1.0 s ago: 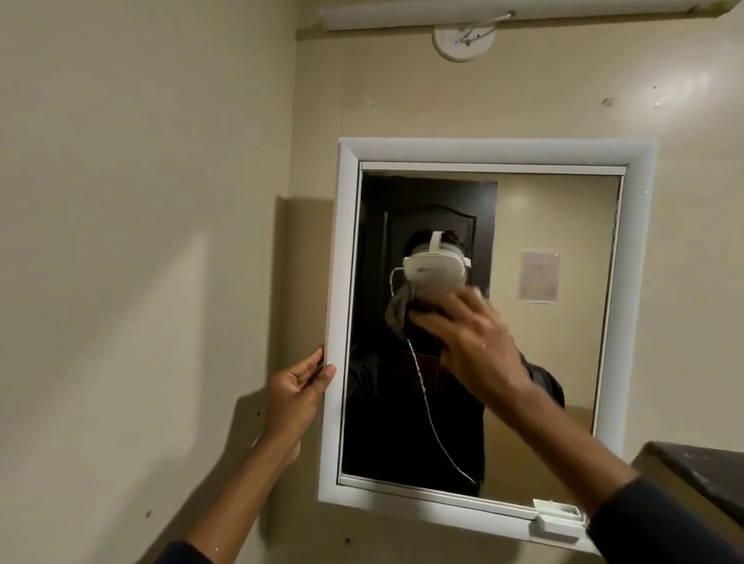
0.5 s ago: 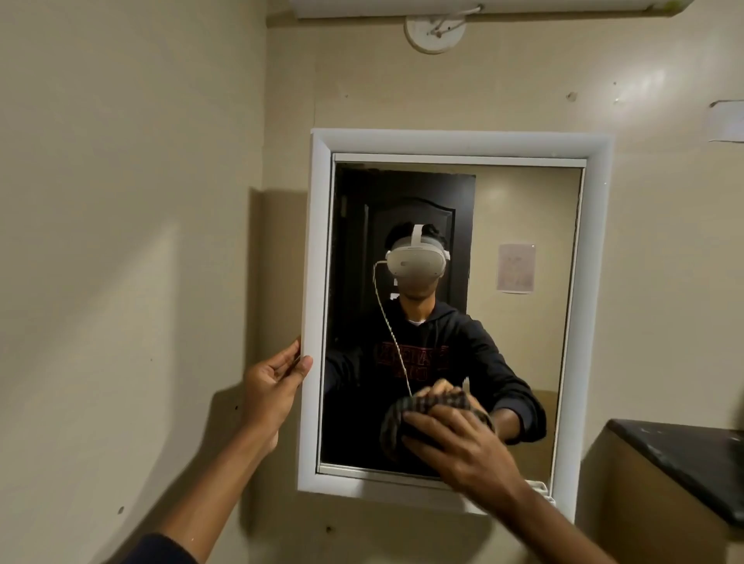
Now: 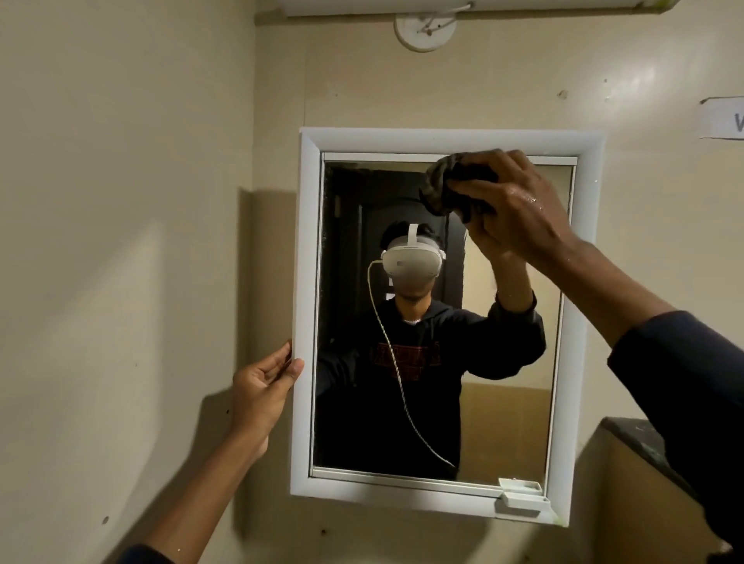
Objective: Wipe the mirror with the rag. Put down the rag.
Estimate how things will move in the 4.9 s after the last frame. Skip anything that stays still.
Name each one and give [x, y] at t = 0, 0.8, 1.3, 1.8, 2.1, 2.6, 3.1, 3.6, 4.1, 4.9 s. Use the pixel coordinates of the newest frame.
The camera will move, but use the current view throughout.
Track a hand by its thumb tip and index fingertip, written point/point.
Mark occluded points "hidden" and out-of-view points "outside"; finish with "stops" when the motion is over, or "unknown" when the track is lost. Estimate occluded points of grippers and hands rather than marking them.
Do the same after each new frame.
dark checkered rag: [456, 186] [449, 414] [502, 197] [500, 485] [511, 389] [538, 183] [521, 279] [462, 357] [494, 349] [712, 461]
left hand: [302, 365]/[289, 344] [302, 365]/[288, 343] [302, 363]/[287, 342] [302, 363]/[287, 341] [301, 366]/[286, 344] [301, 365]/[287, 344] [314, 358]/[301, 321] [388, 393]/[388, 338] [409, 392]/[411, 335] [596, 426]/[609, 370]
right hand: [470, 208]/[458, 186] [456, 422]/[439, 411] [529, 208]/[508, 191] [516, 518]/[493, 493] [529, 418]/[515, 396] [567, 194]/[549, 175] [533, 301]/[531, 275] [461, 389]/[454, 360] [497, 377]/[490, 346] [709, 437]/[716, 434]

